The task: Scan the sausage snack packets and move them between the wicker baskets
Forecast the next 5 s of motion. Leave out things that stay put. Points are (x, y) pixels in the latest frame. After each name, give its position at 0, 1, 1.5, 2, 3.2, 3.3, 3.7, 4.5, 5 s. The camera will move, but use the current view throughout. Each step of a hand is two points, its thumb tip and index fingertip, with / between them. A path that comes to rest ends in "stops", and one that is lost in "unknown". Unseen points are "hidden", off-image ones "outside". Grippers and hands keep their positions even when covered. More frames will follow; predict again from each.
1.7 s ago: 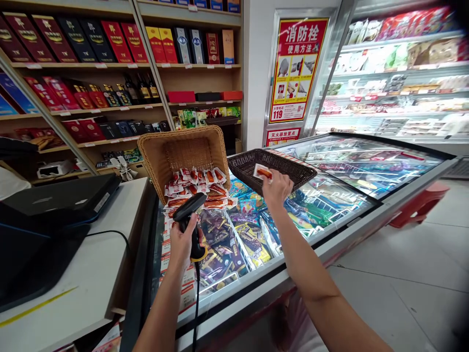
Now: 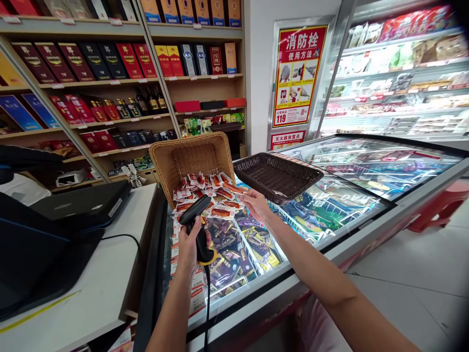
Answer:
black and yellow barcode scanner: (196, 219) (204, 221) (181, 218) hidden (206, 219) (206, 219) (194, 220) (183, 220) (193, 219)
sausage snack packet: (236, 190) (236, 186) (260, 189) (283, 193) stops
sausage snack packet: (230, 204) (230, 204) (230, 204) (224, 210) (238, 188) (239, 187) (271, 179) (275, 185) (275, 185)
sausage snack packet: hidden hidden hidden hidden hidden hidden (220, 210) (219, 216) (238, 192)
left hand: (202, 216)/(203, 223) (214, 219)/(210, 229) (192, 214)/(188, 222) unknown
right hand: (239, 196)/(248, 198) (243, 190)/(244, 191) (275, 178)/(272, 178) (226, 214)/(225, 206) (241, 192)/(241, 183) (242, 192)/(242, 183) (270, 182)/(270, 174) (223, 221)/(221, 215) (244, 197)/(241, 190)

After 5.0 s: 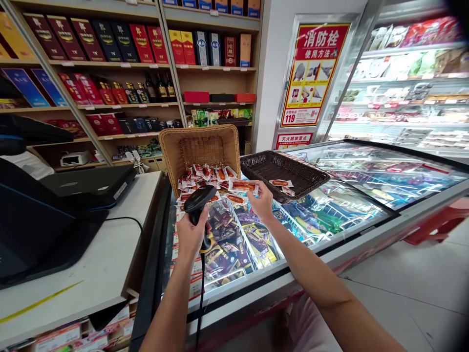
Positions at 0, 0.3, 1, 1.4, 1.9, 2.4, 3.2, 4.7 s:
black and yellow barcode scanner: (199, 207) (207, 209) (212, 210) (185, 205) (166, 208) (186, 207) (209, 208) (186, 206)
sausage snack packet: (244, 186) (246, 182) (248, 182) (280, 174) (281, 183) (281, 183) (281, 183) hidden
sausage snack packet: (235, 198) (235, 198) (235, 198) (235, 198) (236, 199) (237, 192) (238, 184) (280, 182)
left hand: (209, 207)/(205, 217) (217, 209)/(212, 219) (222, 212)/(216, 221) (194, 203)/(190, 211) (177, 202)/(175, 210) (196, 204)/(194, 214) (219, 210)/(213, 222) (194, 203)/(194, 213)
right hand: (249, 191)/(247, 185) (252, 189)/(250, 182) (254, 188)/(252, 180) (283, 179)/(283, 172) (241, 201)/(244, 195) (240, 196)/(241, 190) (245, 190)/(243, 183) (232, 203)/(231, 196)

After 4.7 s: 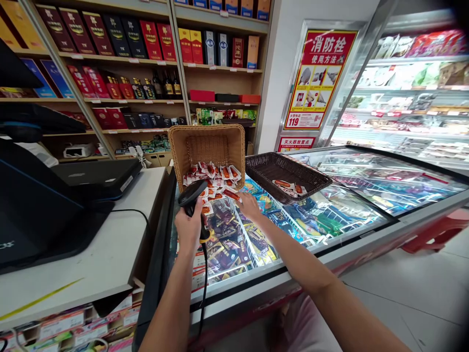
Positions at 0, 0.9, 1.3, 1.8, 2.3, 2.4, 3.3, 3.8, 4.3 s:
black and yellow barcode scanner: (193, 200) (212, 203) (213, 203) (166, 198) (165, 203) (169, 203) (218, 203) (217, 204) (171, 201)
sausage snack packet: (232, 196) (242, 180) (242, 180) (281, 181) hidden hidden hidden hidden hidden
sausage snack packet: hidden hidden hidden (195, 194) (195, 194) (195, 192) (251, 184) (250, 184) (281, 181)
left hand: (202, 198)/(200, 207) (223, 204)/(216, 213) (224, 205)/(218, 215) (175, 194)/(172, 204) (175, 198)/(176, 205) (178, 198)/(180, 206) (227, 207)/(219, 215) (227, 207)/(220, 218) (181, 196)/(180, 204)
right hand: (236, 201)/(234, 194) (251, 188)/(247, 181) (251, 188)/(247, 181) (282, 181)/(281, 174) (200, 194)/(203, 187) (199, 194)/(198, 189) (252, 188)/(253, 185) (252, 188)/(252, 185) (274, 180)/(274, 177)

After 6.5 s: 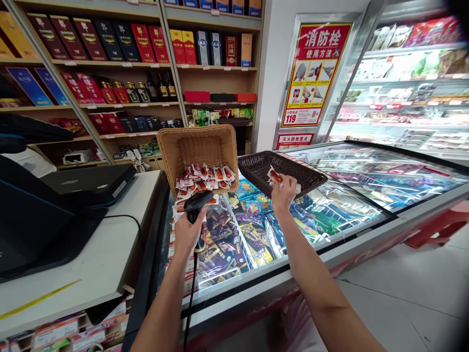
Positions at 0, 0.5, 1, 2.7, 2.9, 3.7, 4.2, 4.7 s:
black and yellow barcode scanner: (196, 208) (155, 209) (180, 207) (149, 204) (152, 205) (203, 208) (204, 209) (151, 208)
sausage snack packet: hidden (207, 202) (233, 192) hidden hidden hidden hidden hidden
sausage snack packet: hidden hidden hidden (206, 203) (203, 202) (233, 187) (235, 188) (266, 183)
left hand: (205, 208)/(199, 219) (164, 204)/(167, 211) (190, 205)/(188, 215) (157, 206)/(162, 210) (161, 206)/(165, 212) (212, 210)/(207, 222) (213, 210)/(208, 224) (159, 203)/(160, 213)
right hand: (275, 180)/(274, 175) (212, 203)/(210, 197) (236, 196)/(236, 195) (202, 203)/(206, 208) (198, 201)/(200, 205) (247, 188)/(246, 192) (247, 188)/(246, 192) (264, 183)/(266, 179)

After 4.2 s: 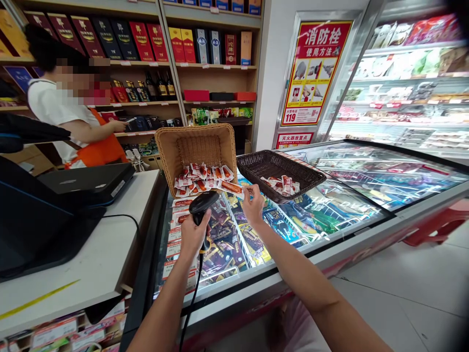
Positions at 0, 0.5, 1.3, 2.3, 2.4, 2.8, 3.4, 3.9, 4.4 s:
black and yellow barcode scanner: (202, 208) (149, 207) (154, 210) (205, 210) (206, 209) (186, 207) (150, 209) (183, 207) (204, 209)
sausage snack packet: (233, 188) (264, 183) hidden hidden hidden hidden hidden hidden hidden
sausage snack packet: (180, 210) (180, 210) (180, 210) (237, 193) (236, 193) (267, 178) hidden hidden hidden
sausage snack packet: (193, 218) (193, 218) (193, 218) (193, 218) (193, 218) (193, 218) (193, 220) (233, 195) (231, 193)
left hand: (211, 210)/(206, 224) (157, 203)/(158, 212) (162, 204)/(166, 211) (213, 212)/(207, 223) (214, 212)/(207, 224) (195, 205)/(191, 215) (157, 204)/(160, 212) (193, 205)/(190, 216) (212, 212)/(206, 223)
right hand: (245, 187)/(245, 191) (263, 182)/(264, 178) (192, 205)/(193, 205) (243, 190)/(242, 196) (242, 190)/(241, 196) (277, 177)/(275, 181) (191, 225)/(192, 218) (232, 198)/(235, 197) (232, 197)/(234, 195)

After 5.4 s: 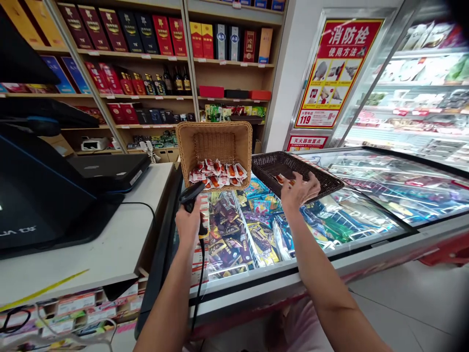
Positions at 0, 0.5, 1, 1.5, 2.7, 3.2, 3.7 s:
black and yellow barcode scanner: (192, 198) (188, 201) (204, 202) (217, 202) (206, 201) (202, 201) (206, 201)
sausage snack packet: (240, 171) (236, 172) (243, 179) (247, 189) (283, 181) hidden hidden
left hand: (200, 197)/(198, 207) (196, 198)/(197, 207) (213, 201)/(208, 210) (227, 205)/(218, 214) (216, 201)/(211, 211) stops
right hand: (287, 178)/(292, 174) (231, 177)/(235, 173) (249, 187)/(246, 182) (252, 195)/(248, 189) (265, 186)/(264, 179) unknown

